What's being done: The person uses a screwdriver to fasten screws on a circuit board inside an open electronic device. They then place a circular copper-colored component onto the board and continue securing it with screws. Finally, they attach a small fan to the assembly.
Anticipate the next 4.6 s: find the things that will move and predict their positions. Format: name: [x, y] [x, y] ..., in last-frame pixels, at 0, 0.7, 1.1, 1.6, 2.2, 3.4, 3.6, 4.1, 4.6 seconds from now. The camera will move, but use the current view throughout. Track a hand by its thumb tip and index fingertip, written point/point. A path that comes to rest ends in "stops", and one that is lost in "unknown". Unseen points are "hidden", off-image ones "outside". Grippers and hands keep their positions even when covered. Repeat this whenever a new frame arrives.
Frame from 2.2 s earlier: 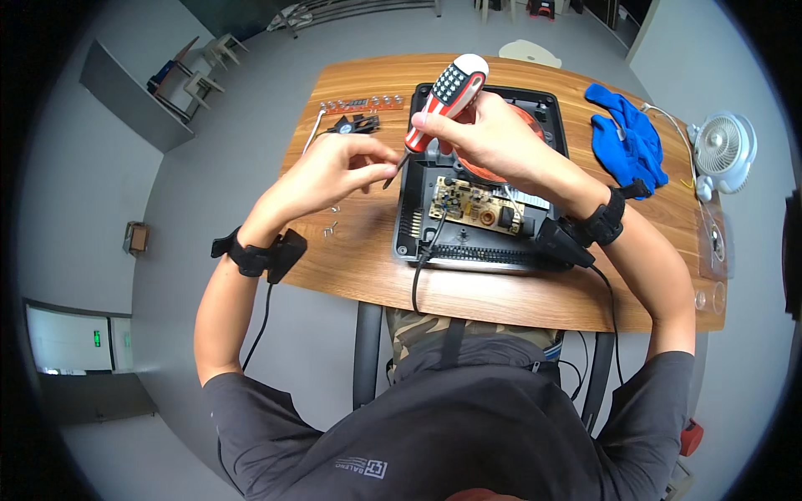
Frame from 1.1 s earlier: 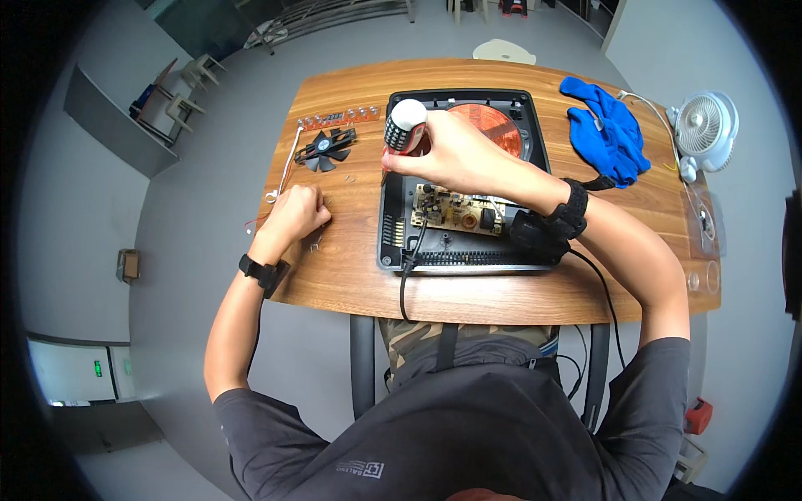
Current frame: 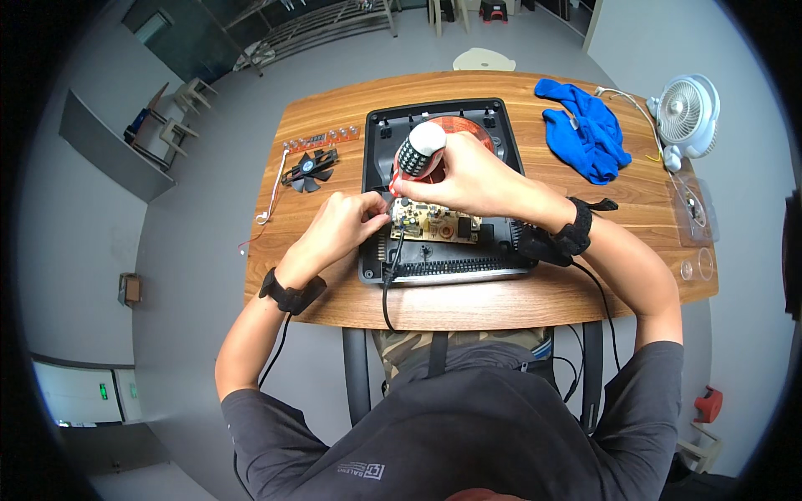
red, white and black screwdriver: [414, 158] [415, 163] [420, 165] [428, 164] [439, 163] [407, 195] [406, 195] [402, 198] [378, 200]
left hand: [383, 220]/[379, 215] [382, 224]/[380, 218] [390, 230]/[388, 216] [392, 228]/[386, 218] [386, 243]/[402, 198] [399, 248]/[409, 196] [398, 248]/[408, 197] [398, 248]/[407, 194] [398, 243]/[401, 208]
right hand: [397, 190]/[405, 176] [398, 196]/[403, 181] [404, 197]/[412, 183] [409, 194]/[420, 181] [420, 186]/[426, 181] [394, 222]/[402, 204] [395, 224]/[401, 206] [391, 227]/[397, 207] [380, 225]/[362, 173]

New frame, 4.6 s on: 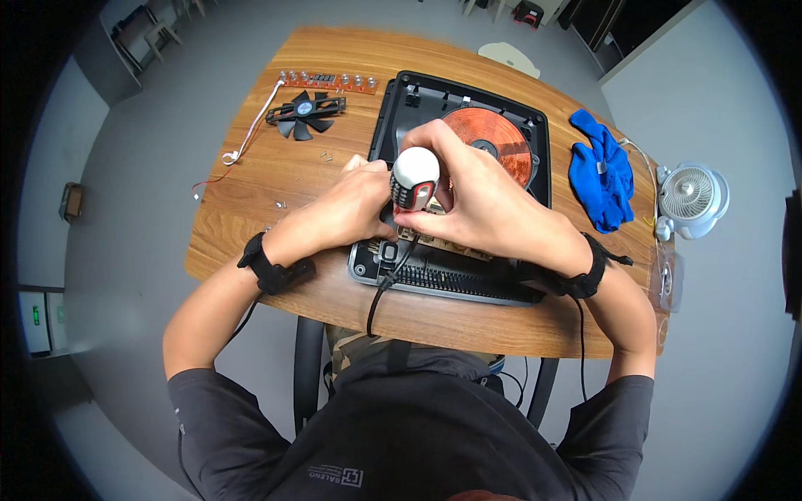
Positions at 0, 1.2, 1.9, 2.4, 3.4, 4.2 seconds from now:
red, white and black screwdriver: [411, 188] [413, 188] [417, 203] [418, 198] [414, 211] [416, 208]
right hand: [403, 219]/[402, 147] [397, 182]/[430, 155] [407, 181]/[417, 148] [403, 189]/[415, 144] [394, 193]/[421, 163] [397, 188]/[425, 166]

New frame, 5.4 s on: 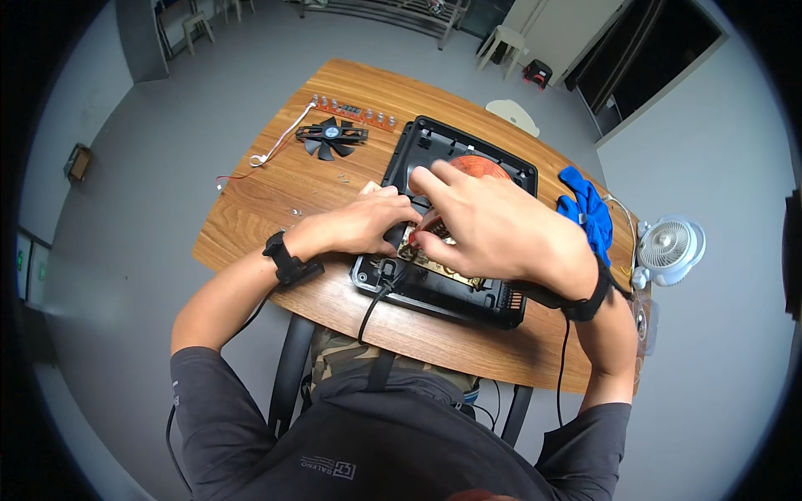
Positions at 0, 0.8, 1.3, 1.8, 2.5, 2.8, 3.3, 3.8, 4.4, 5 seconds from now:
red, white and black screwdriver: [427, 225] [423, 223] [418, 224] [415, 223] [415, 225] [419, 226] [412, 216] [450, 174] [464, 169] [469, 165]
small silver screw: hidden hidden hidden hidden hidden [338, 185] [345, 204] [374, 193] [374, 188] [373, 179]
left hand: [391, 253]/[417, 225] [388, 254]/[412, 226] [372, 202]/[384, 187] [304, 181]/[312, 173] [314, 186]/[322, 179] [325, 191]/[334, 184] [337, 207]/[343, 198] [371, 193]/[375, 184] [371, 185]/[376, 178] [369, 175]/[371, 171]
right hand: [423, 226]/[427, 201] [418, 230]/[433, 209] [414, 222]/[425, 203] [421, 215]/[430, 209] [413, 217]/[425, 203] [410, 224]/[431, 201] [408, 202]/[432, 191] [455, 173]/[467, 152] [483, 166]/[487, 151] [487, 163]/[489, 149]

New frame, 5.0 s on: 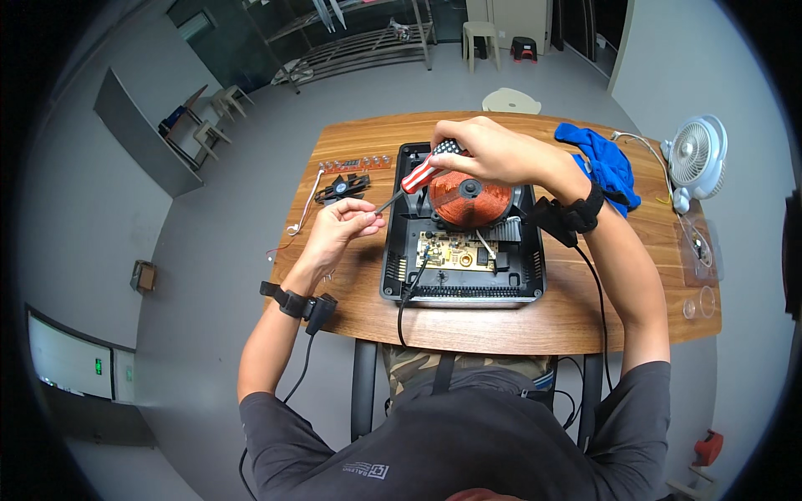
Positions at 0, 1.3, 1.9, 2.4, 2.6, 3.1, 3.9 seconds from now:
red, white and black screwdriver: [425, 172] [442, 188] [431, 195] [429, 196] [427, 196] [424, 198] [416, 203]
small silver screw: [376, 213] [414, 225] [410, 229] [410, 229] [409, 230] [408, 231] hidden
left hand: [370, 212]/[373, 208] [420, 276]/[421, 232] stops
right hand: [432, 163]/[439, 150] [448, 187]/[452, 165] [434, 194]/[444, 173] [430, 196]/[441, 173] [429, 196]/[439, 173] [424, 198]/[434, 175] [401, 187]/[435, 184]

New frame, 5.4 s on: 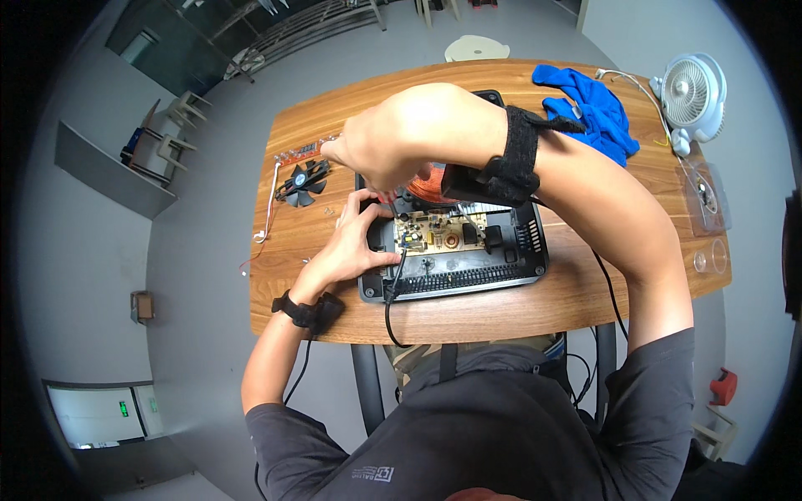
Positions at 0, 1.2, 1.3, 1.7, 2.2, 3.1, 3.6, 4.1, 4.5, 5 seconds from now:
right hand: [380, 179]/[367, 167] [359, 183]/[366, 176] [366, 180]/[372, 170] [366, 184]/[366, 174] [361, 188]/[367, 177] [362, 193]/[373, 175] [358, 190]/[371, 175] [354, 186]/[373, 177] [362, 183]/[371, 178] [366, 184]/[368, 171]

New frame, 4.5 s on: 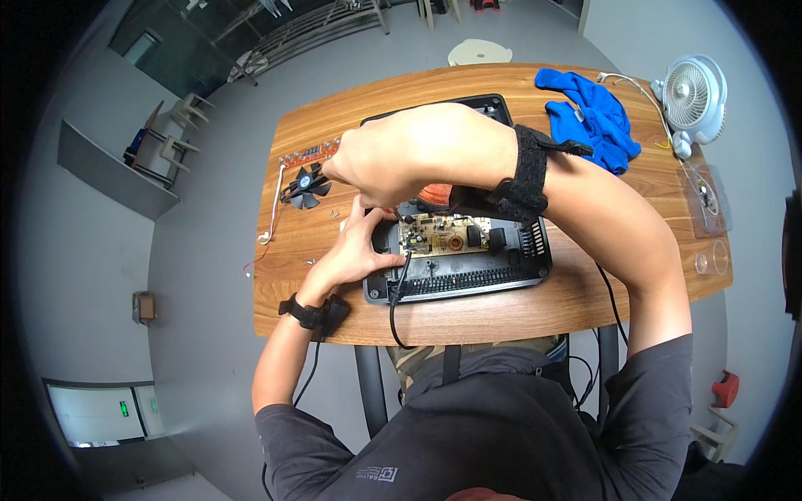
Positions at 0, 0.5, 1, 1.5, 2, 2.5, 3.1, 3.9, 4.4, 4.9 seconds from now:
red, white and black screwdriver: hidden hidden [388, 200] [390, 197] [395, 198] [396, 196] [399, 176] [553, 127] [552, 158] [541, 170]
right hand: [367, 186]/[376, 180] [371, 187]/[373, 174] [375, 182]/[380, 173] [391, 191]/[398, 170] [391, 186]/[396, 189] [387, 190]/[404, 172] [388, 177]/[404, 148] [563, 133]/[553, 125] [554, 181]/[556, 147] [547, 190]/[548, 156]

